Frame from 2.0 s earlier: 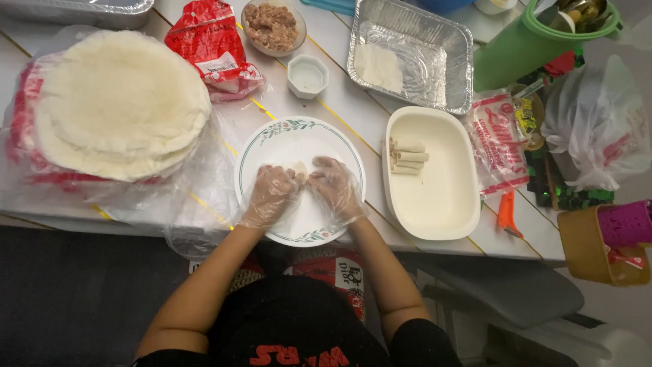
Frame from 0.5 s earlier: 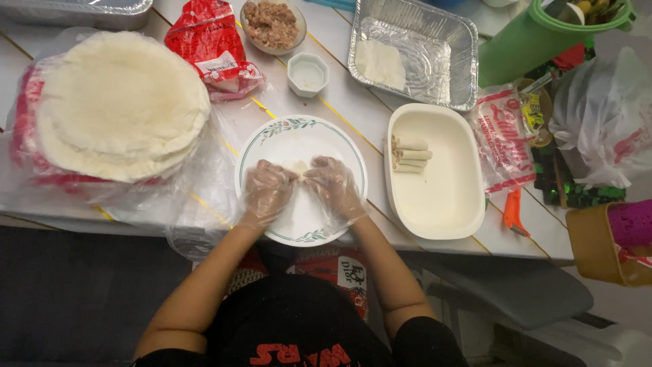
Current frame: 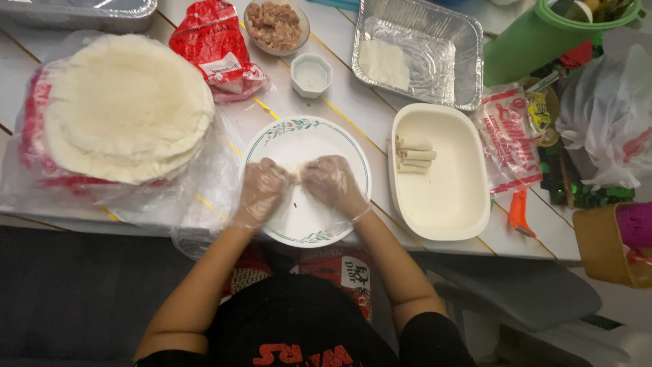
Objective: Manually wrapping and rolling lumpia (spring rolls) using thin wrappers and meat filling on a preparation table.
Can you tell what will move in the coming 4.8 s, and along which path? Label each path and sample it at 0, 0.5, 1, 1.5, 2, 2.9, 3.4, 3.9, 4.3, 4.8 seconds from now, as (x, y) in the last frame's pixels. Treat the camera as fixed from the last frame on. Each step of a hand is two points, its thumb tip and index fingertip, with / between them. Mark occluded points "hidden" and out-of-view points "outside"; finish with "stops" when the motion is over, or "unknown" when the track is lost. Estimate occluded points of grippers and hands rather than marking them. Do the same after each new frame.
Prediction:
white lumpia roll: (297, 174) (292, 175) (287, 168) (297, 156) (315, 139) (314, 140) (319, 142) (318, 143) (312, 147) (314, 152)
left hand: (290, 180)/(284, 186) (267, 168)/(266, 163) (292, 179)/(287, 175) (295, 161)/(293, 156) (310, 147)/(310, 140) (310, 149)/(304, 134) (308, 149)/(303, 134) (304, 143)/(300, 137) (303, 142)/(302, 140) (312, 154)/(314, 143)
right hand: (302, 182)/(303, 180) (301, 172)/(297, 163) (288, 171)/(284, 163) (303, 155)/(299, 147) (312, 140)/(313, 131) (319, 145)/(321, 136) (314, 151)/(318, 133) (313, 149)/(319, 133) (311, 154)/(315, 141) (306, 160)/(309, 142)

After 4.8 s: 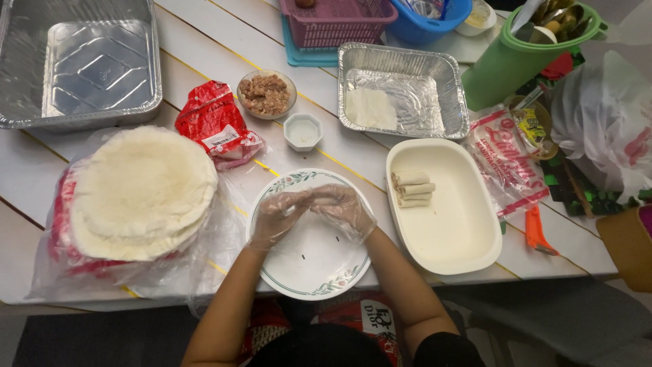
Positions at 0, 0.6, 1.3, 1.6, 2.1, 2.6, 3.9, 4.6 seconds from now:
left hand: (309, 205)/(308, 195) (309, 203)/(306, 193) (307, 202)/(307, 196) (306, 201)/(306, 199) (278, 179)/(288, 178) (307, 209)/(305, 201) (307, 213)/(305, 209) (299, 201)/(298, 195)
right hand: (305, 210)/(306, 193) (306, 206)/(310, 192) (310, 209)/(312, 194) (308, 207)/(310, 195) (313, 200)/(318, 192) (312, 204)/(316, 196) (313, 209)/(314, 198) (310, 205)/(312, 187)

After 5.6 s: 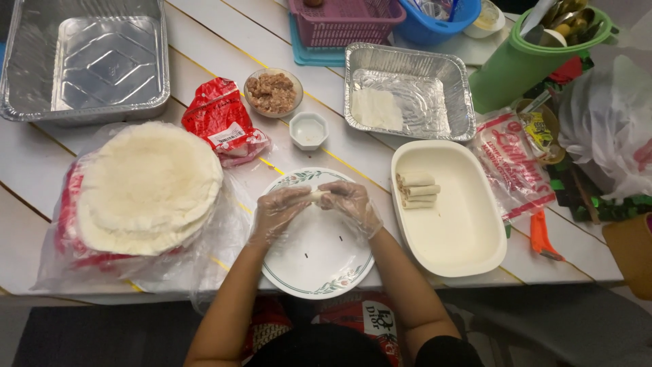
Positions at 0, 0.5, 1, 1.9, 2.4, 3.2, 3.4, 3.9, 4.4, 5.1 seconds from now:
white lumpia roll: (318, 195) (316, 195) (313, 197) (308, 200) (314, 195) (315, 194) (316, 195) (334, 179) (335, 169) (336, 185)
left hand: (312, 204)/(309, 193) (312, 204)/(309, 192) (314, 205)/(311, 193) (314, 207)/(310, 193) (306, 200)/(301, 183) (307, 201)/(302, 192) (310, 203)/(303, 186) (302, 181)/(300, 164) (300, 131)/(288, 109) (294, 208)/(325, 182)
right hand: (316, 201)/(318, 187) (311, 204)/(314, 189) (313, 208)/(314, 194) (316, 207)/(314, 196) (314, 204)/(317, 189) (315, 203)/(319, 188) (314, 205)/(317, 189) (331, 181)/(339, 168) (344, 177)/(343, 166) (327, 193)/(332, 178)

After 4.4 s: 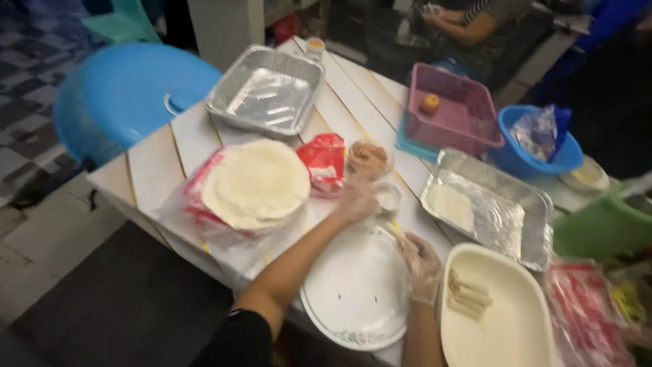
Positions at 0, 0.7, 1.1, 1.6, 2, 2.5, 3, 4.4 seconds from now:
white lumpia roll: (399, 236) (398, 246) (399, 246) (385, 249) (386, 253) (381, 253) (385, 256) (380, 254)
left hand: (385, 192)/(382, 173) (355, 248)/(391, 237) (361, 248)/(387, 235) (375, 255)/(381, 237) (375, 253)/(380, 248) (375, 256)/(382, 239) (372, 257)/(373, 252) (373, 259)/(375, 250)
right hand: (405, 245)/(407, 237) (387, 250)/(396, 240) (391, 246)/(399, 240) (382, 257)/(391, 248) (379, 261)/(387, 252) (377, 261)/(385, 250) stops

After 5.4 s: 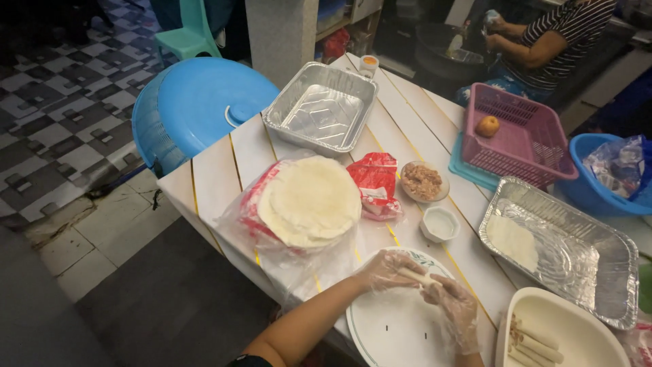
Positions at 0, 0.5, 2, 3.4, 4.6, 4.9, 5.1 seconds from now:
right hand: (431, 288)/(433, 277) (425, 293)/(431, 277) (424, 294)/(429, 282) (440, 292)/(429, 280) (445, 289)/(429, 281) (448, 286)/(429, 280) (436, 291)/(429, 281)

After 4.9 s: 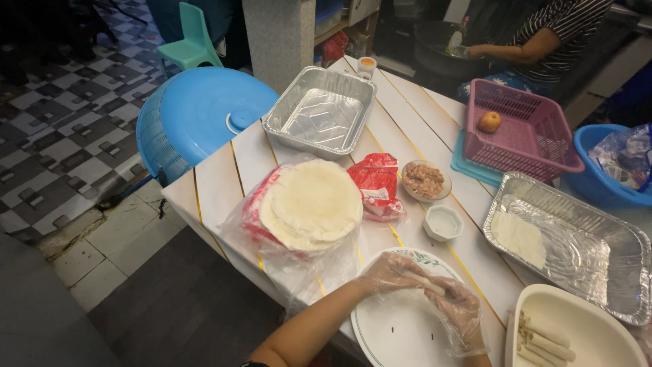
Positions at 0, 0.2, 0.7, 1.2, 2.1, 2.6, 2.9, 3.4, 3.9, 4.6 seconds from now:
right hand: (453, 284)/(434, 279) (440, 289)/(433, 279) (425, 295)/(431, 280) stops

